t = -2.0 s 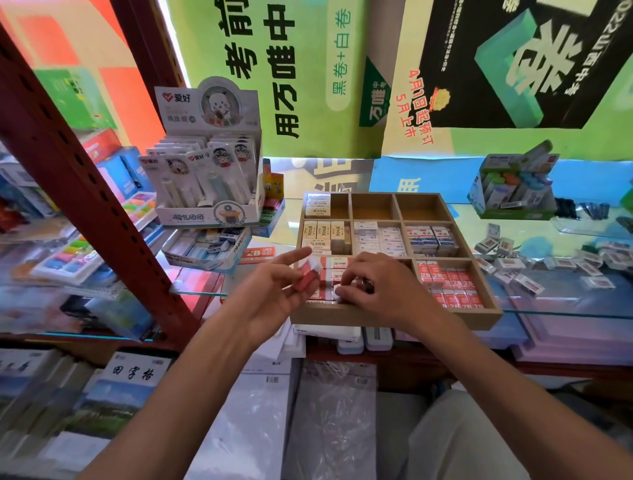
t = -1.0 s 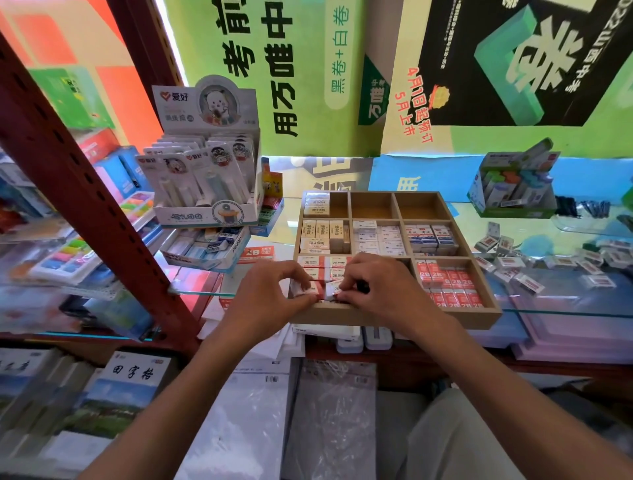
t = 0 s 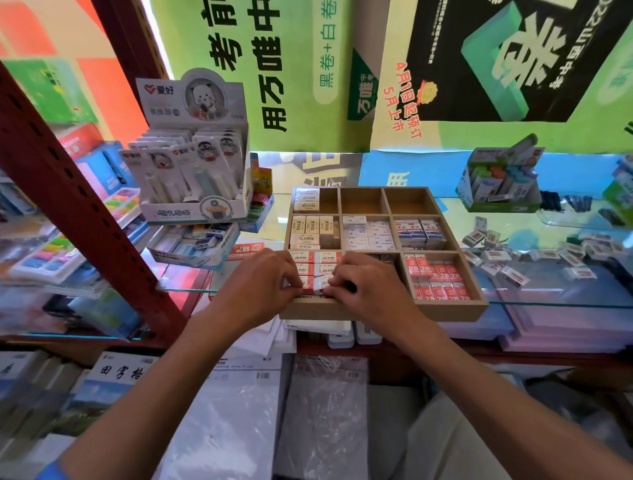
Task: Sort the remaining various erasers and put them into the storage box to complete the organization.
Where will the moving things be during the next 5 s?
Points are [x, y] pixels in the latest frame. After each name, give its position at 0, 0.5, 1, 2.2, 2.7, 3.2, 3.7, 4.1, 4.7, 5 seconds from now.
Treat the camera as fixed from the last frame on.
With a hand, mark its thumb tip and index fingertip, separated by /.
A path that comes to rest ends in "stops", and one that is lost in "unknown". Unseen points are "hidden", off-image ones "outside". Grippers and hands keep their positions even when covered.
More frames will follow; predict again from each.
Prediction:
small blue and red patterned eraser: hidden hidden hidden hidden hidden [476, 270] [476, 270] [476, 270] [482, 264] [500, 255]
left hand: [302, 288]/[305, 281] [302, 288]/[305, 282] [300, 289]/[304, 285] [328, 300]/[316, 259] [355, 275]/[338, 242] [477, 270]/[464, 256] [505, 259]/[497, 239] [500, 243]/[495, 227] [505, 261]/[488, 249] [523, 257]/[512, 246]
right hand: [324, 290]/[332, 287] [331, 293]/[328, 287] [337, 286]/[331, 278] [361, 299]/[359, 271] [470, 284]/[468, 291] [530, 278]/[533, 269] [519, 277]/[535, 249] [519, 267]/[534, 235] [528, 270]/[538, 244] [523, 269]/[533, 241]

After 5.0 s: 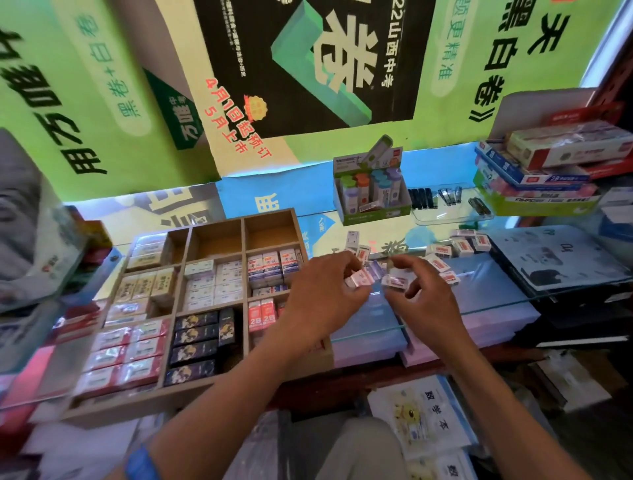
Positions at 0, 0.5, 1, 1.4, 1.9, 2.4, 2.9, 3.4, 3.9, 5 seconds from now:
small blue and red patterned eraser: [363, 277] [263, 283] [275, 287] [265, 290] stops
bunch of small white erasers: [462, 245] [462, 245] [462, 245] [462, 245] [462, 245] [460, 240] [432, 258] [342, 296] [312, 298] [158, 301]
left hand: [372, 282]/[363, 270] [262, 276]/[254, 276] [272, 280]/[261, 281] [400, 311]/[398, 299] [378, 310]/[382, 298] [379, 302]/[382, 295] [384, 253]/[390, 248] [323, 261]/[347, 249] [314, 265]/[318, 266] [150, 256]/[183, 257]
right hand: [386, 289]/[390, 257] [381, 288]/[386, 265] [382, 288]/[385, 267] [393, 286]/[391, 265] [466, 257]/[463, 218] [460, 244]/[459, 239] [430, 232]/[422, 235] [357, 277]/[331, 256] [395, 265]/[415, 244] [131, 244]/[146, 270]

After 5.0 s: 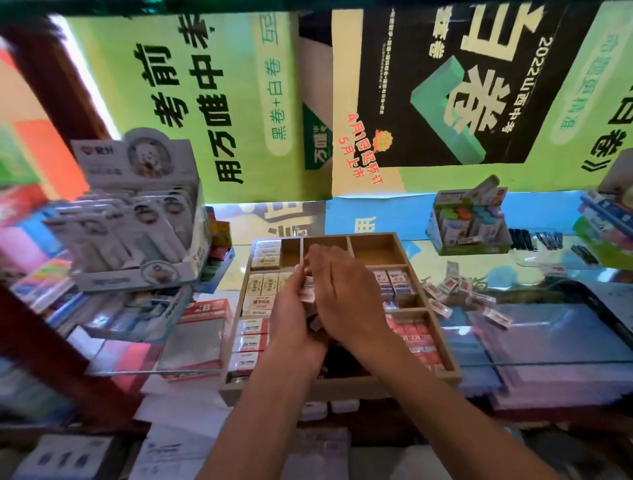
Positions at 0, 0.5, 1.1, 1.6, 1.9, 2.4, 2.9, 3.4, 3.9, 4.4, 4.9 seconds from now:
bunch of small white erasers: [310, 300] [283, 279] [264, 263] [264, 263] [264, 263] [265, 264] [262, 260] [270, 271] stops
small white eraser with red label: hidden hidden hidden hidden hidden hidden hidden [323, 227] [331, 234] [330, 252] [330, 250]
left hand: [307, 260]/[333, 264] [284, 252]/[293, 255] [277, 247]/[280, 250] [277, 248]/[280, 251] [277, 248]/[280, 252] [278, 248]/[281, 251] [270, 240]/[275, 240] [264, 240]/[277, 251] stops
right hand: [314, 247]/[309, 271] [303, 272]/[306, 247] [308, 255]/[310, 244] [314, 256]/[314, 252] [320, 249]/[321, 245] [326, 257]/[317, 245] [286, 266]/[270, 244] [323, 237]/[321, 222] [336, 239]/[333, 224] [327, 245]/[329, 240] [328, 244]/[330, 243]

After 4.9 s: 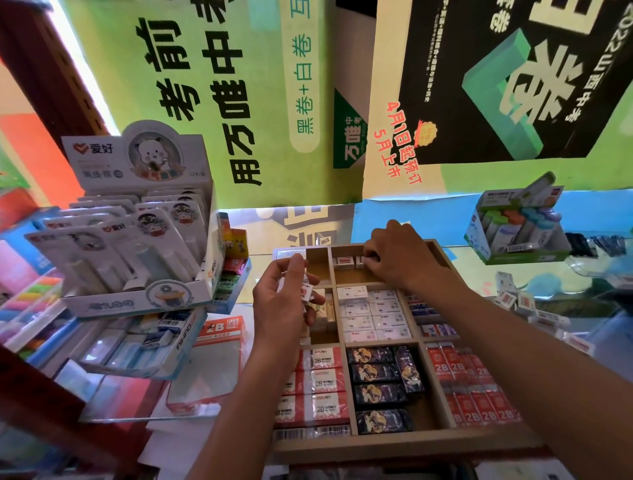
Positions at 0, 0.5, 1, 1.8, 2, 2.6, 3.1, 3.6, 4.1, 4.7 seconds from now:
bunch of small white erasers: [306, 291] [302, 284] [299, 289] [296, 295] [298, 296] [300, 295] [300, 295] [298, 294] [297, 294] [292, 292]
small white eraser with red label: hidden [305, 288] [330, 258] hidden hidden [345, 270] stops
small white eraser with red label: hidden hidden hidden [310, 290] [326, 264] [352, 267] [368, 270] stops
left hand: [297, 255]/[308, 261] [281, 248]/[307, 263] [272, 249]/[304, 266] [282, 262]/[299, 259] [283, 262]/[303, 260] [284, 263]/[303, 260] [284, 262]/[303, 259] [281, 258]/[303, 260] [268, 248]/[311, 251] [259, 251]/[298, 251]
right hand: [362, 254]/[362, 253] [305, 291]/[303, 268] [343, 266]/[342, 260] [315, 297]/[307, 277] [333, 259]/[329, 253] [364, 258]/[349, 252] [371, 255]/[367, 251] [363, 252]/[360, 251] [290, 291]/[301, 284] [289, 298]/[301, 292]

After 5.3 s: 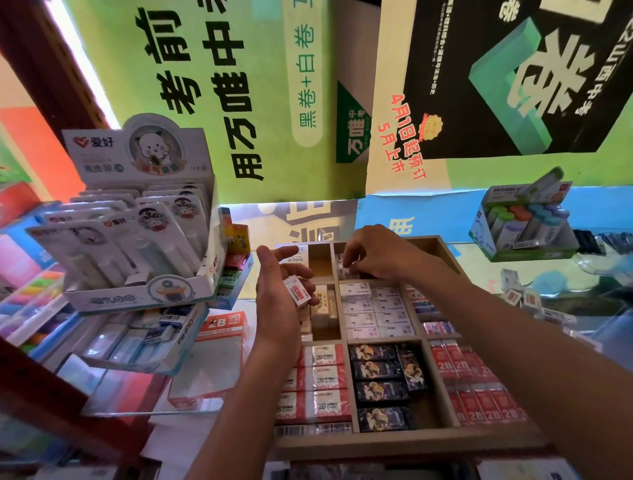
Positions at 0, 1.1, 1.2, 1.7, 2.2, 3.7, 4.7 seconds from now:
small white eraser with red label: [582, 344] [582, 344] [582, 344] hidden hidden outside [626, 337]
small white eraser with red label: [297, 291] [302, 289] [306, 285] [374, 270] hidden [375, 275] [375, 275]
left hand: [266, 247]/[301, 248] [267, 244]/[296, 234] [271, 245]/[296, 232] [268, 246]/[305, 239] [268, 247]/[304, 241] [516, 331]/[517, 307] [540, 322]/[515, 294]
right hand: [348, 271]/[343, 268] [293, 290]/[293, 283] [296, 284]/[292, 278] [370, 273]/[366, 272] [352, 268]/[359, 263] [598, 339]/[598, 312] [561, 330]/[548, 300]

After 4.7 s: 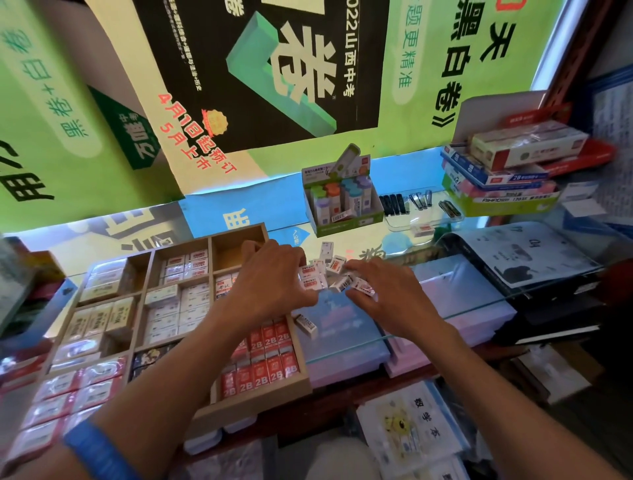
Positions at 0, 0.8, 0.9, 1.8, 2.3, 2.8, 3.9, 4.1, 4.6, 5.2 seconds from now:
small white eraser with red label: [360, 286] [138, 297] [67, 314] [129, 270] [98, 290] hidden hidden hidden hidden hidden
few small white erasers with red labels: [313, 276] [102, 334] [104, 333] [98, 331] [98, 331] [94, 334] [98, 331] stops
small white eraser with red label: hidden hidden hidden hidden [82, 314] [88, 305] [167, 259] stops
left hand: [320, 286]/[303, 266] [120, 349]/[97, 326] [122, 348]/[97, 326] [110, 333]/[80, 289] [107, 331]/[65, 288] [109, 334]/[68, 290] [110, 336]/[83, 298] [110, 336]/[84, 298] stops
right hand: [348, 288]/[342, 264] [170, 294]/[169, 279] [111, 309]/[114, 291] [174, 263]/[169, 260] [146, 294]/[133, 292] [81, 308]/[78, 289] [180, 254]/[184, 245] [180, 249]/[186, 242] [160, 269]/[164, 258] [157, 263]/[165, 251]

